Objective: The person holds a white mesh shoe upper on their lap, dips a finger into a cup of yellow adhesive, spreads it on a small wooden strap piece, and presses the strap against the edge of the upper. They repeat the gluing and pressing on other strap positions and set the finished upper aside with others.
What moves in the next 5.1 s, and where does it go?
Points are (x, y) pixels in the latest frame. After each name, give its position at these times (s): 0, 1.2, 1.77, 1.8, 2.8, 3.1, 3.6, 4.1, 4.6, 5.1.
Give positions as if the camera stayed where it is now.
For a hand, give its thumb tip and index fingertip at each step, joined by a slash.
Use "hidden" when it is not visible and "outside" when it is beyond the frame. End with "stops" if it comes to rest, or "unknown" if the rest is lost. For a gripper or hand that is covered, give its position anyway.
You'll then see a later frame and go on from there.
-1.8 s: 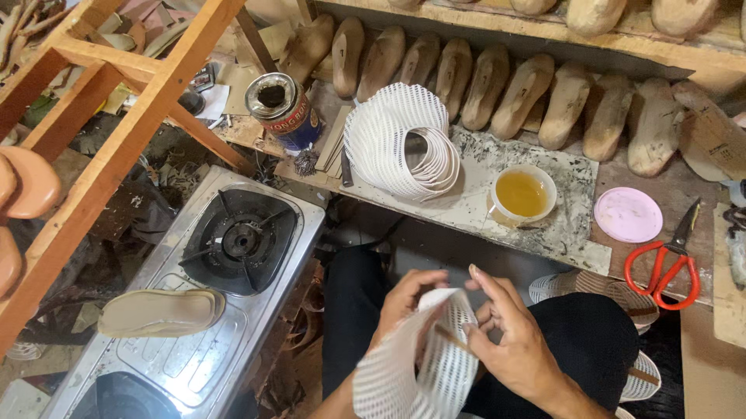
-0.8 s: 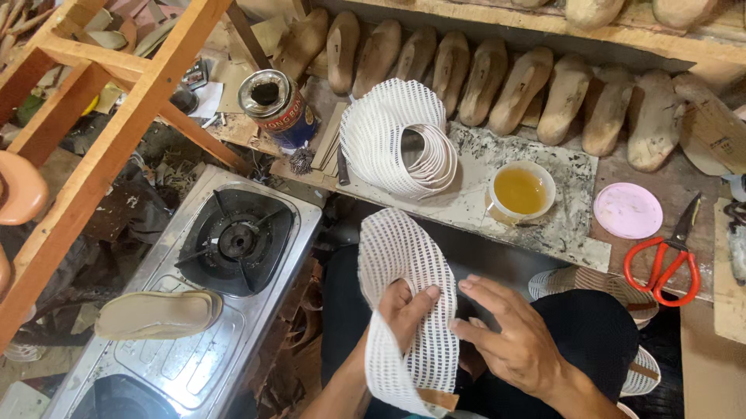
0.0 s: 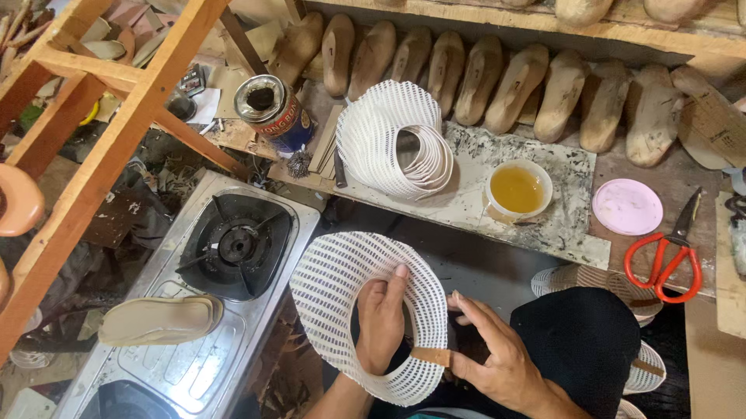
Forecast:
white mesh shoe upper with brown strap: (367, 312) (373, 313) (371, 313) (370, 313) (391, 296) (370, 344) (377, 347) (390, 343) (377, 335) (376, 329)
left hand: (401, 268)/(414, 284) (410, 277)/(419, 286) (398, 270)/(414, 283) (395, 269)/(411, 282) (439, 301)/(447, 288) (441, 300)/(451, 299) (419, 284)/(433, 289) (414, 285)/(428, 286) (419, 275)/(434, 277) (424, 272)/(435, 278)
right hand: (446, 359)/(457, 294) (449, 347)/(457, 295) (473, 327)/(481, 283) (473, 327)/(480, 283) (470, 331)/(505, 273) (458, 335)/(481, 274) (501, 263)/(514, 232) (497, 239)/(512, 212) (503, 230)/(521, 200) (502, 216)/(521, 184)

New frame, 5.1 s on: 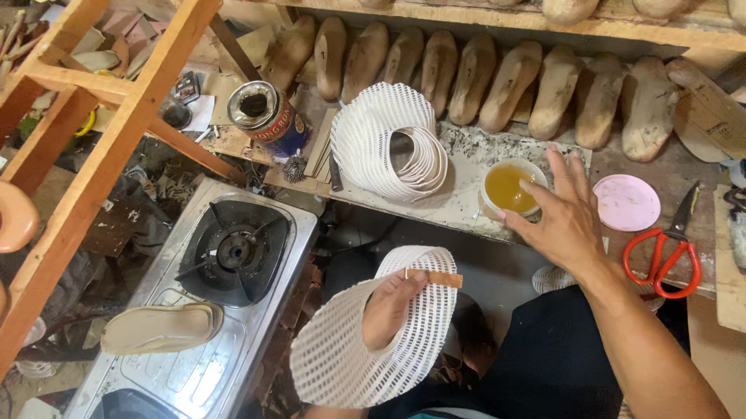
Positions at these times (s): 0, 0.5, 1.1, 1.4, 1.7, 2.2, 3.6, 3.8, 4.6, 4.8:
white mesh shoe upper with brown strap: (375, 332) (403, 341) (373, 346) (386, 340) (396, 283) (409, 304) (710, 377) outside (668, 400) (684, 357)
left hand: (422, 274)/(434, 279) (418, 283)/(427, 266) (408, 263)/(432, 273) (446, 293)/(467, 308) (448, 298)/(452, 287) (413, 285)/(418, 280) (443, 330)/(444, 307) (425, 320)/(427, 304) (436, 323)/(436, 306) (444, 327)/(446, 314)
right hand: (499, 215)/(517, 182) (505, 246)/(509, 235) (490, 303)/(484, 273) (473, 336)/(477, 274) (475, 324)/(499, 265) (479, 341)/(492, 284) outside outside outside (696, 376)/outside

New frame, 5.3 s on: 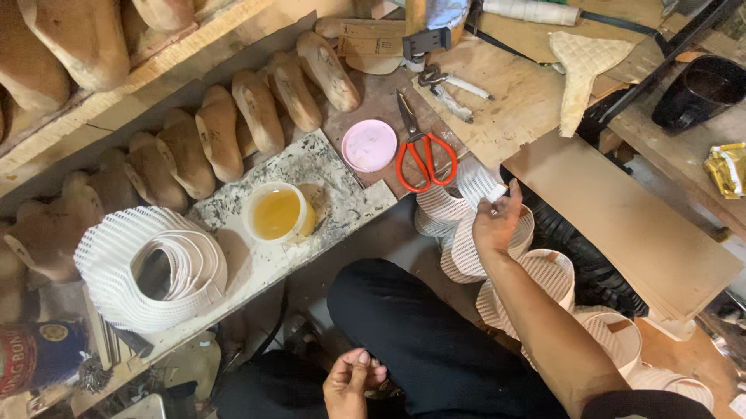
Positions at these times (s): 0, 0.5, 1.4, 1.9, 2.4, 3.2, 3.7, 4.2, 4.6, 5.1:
white mesh shoe upper with brown strap: (478, 184) (459, 184) (445, 196) stops
left hand: (366, 333)/(370, 331) (330, 333)/(347, 337) (347, 332)/(362, 336) (275, 395)/(250, 389) outside outside outside outside outside outside
right hand: (480, 173)/(532, 138) (443, 183)/(493, 153) (524, 220)/(452, 202) (437, 234)/(391, 233) (340, 376)/(358, 379) (375, 418)/(398, 418) outside/(399, 414) (353, 412)/outside (353, 388)/(389, 417) (354, 415)/(364, 413)

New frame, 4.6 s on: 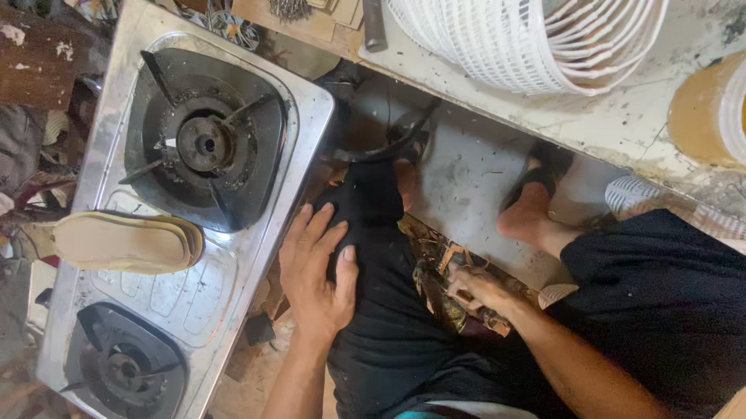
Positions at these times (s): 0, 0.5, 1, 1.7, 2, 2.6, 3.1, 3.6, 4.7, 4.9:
white mesh shoe upper with brown strap: hidden hidden hidden hidden hidden hidden hidden hidden (395, 253) (452, 271)
left hand: (347, 249)/(343, 228) (357, 247)/(354, 225) (362, 243)/(360, 221) (368, 233)/(362, 211) (376, 222)/(370, 200) (402, 198)/(395, 171) outside outside (468, 229)/(458, 219) (486, 248)/(469, 230)
right hand: (429, 247)/(420, 282) (412, 265)/(406, 258) (425, 263)/(431, 255) (438, 315)/(437, 303) (595, 251)/(501, 235) (608, 294)/(539, 243) (663, 264)/(677, 222) (543, 250)/(561, 222) (540, 235)/(539, 199) (528, 247)/(544, 197)

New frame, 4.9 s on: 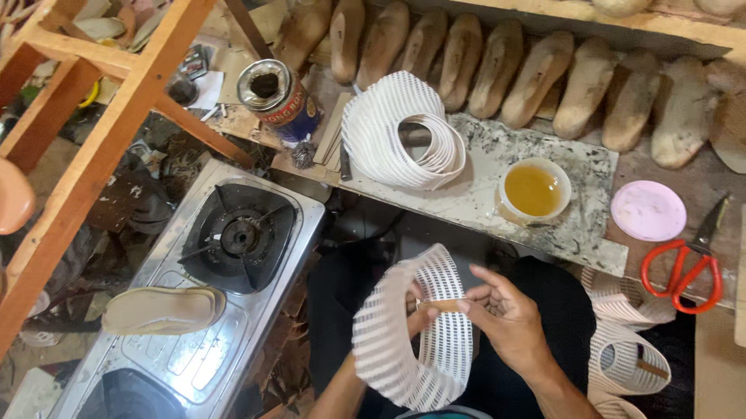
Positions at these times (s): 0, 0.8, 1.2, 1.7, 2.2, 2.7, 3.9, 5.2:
white mesh shoe upper with brown strap: (413, 331) (362, 307) (382, 305) (400, 302) (401, 295) (391, 298) (418, 330) (412, 329)
left hand: (433, 306)/(420, 295) (393, 294)/(404, 294) (413, 286)/(418, 302) (440, 292)/(455, 292) (441, 296)/(456, 297) (421, 289)/(424, 294) (444, 310)/(457, 308) (444, 313)/(452, 302)
right hand: (464, 304)/(470, 269) (517, 225)/(533, 188) (530, 234)/(543, 219) (471, 321)/(453, 295) (476, 325)/(458, 302) (513, 259)/(510, 232) (469, 311)/(456, 278) (487, 305)/(467, 296)

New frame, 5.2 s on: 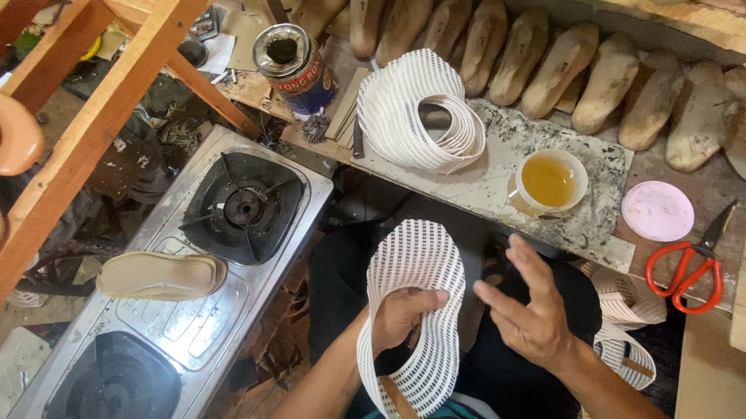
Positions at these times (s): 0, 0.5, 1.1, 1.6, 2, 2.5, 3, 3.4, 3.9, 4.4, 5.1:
white mesh shoe upper with brown strap: (413, 312) (408, 303) (402, 301) (414, 306) (415, 304) (406, 288) (351, 285) (347, 272) (387, 294) (388, 302) (367, 274)
left hand: (446, 298)/(455, 288) (426, 280)/(434, 280) (419, 274)/(431, 278) (432, 279)/(441, 273) (438, 281)/(438, 274) (432, 276)/(438, 274) (348, 249)/(353, 245) (352, 265)/(356, 263) (424, 270)/(434, 268) (427, 273)/(438, 272) (400, 272)/(404, 263)
right hand: (488, 293)/(471, 283) (498, 256)/(486, 235) (471, 297)/(462, 270) (481, 292)/(469, 263) (461, 302)/(469, 253) (476, 310)/(452, 288) (533, 239)/(536, 215) (531, 208)/(550, 179) (473, 311)/(468, 278) (473, 324)/(452, 311) (539, 219)/(551, 197)

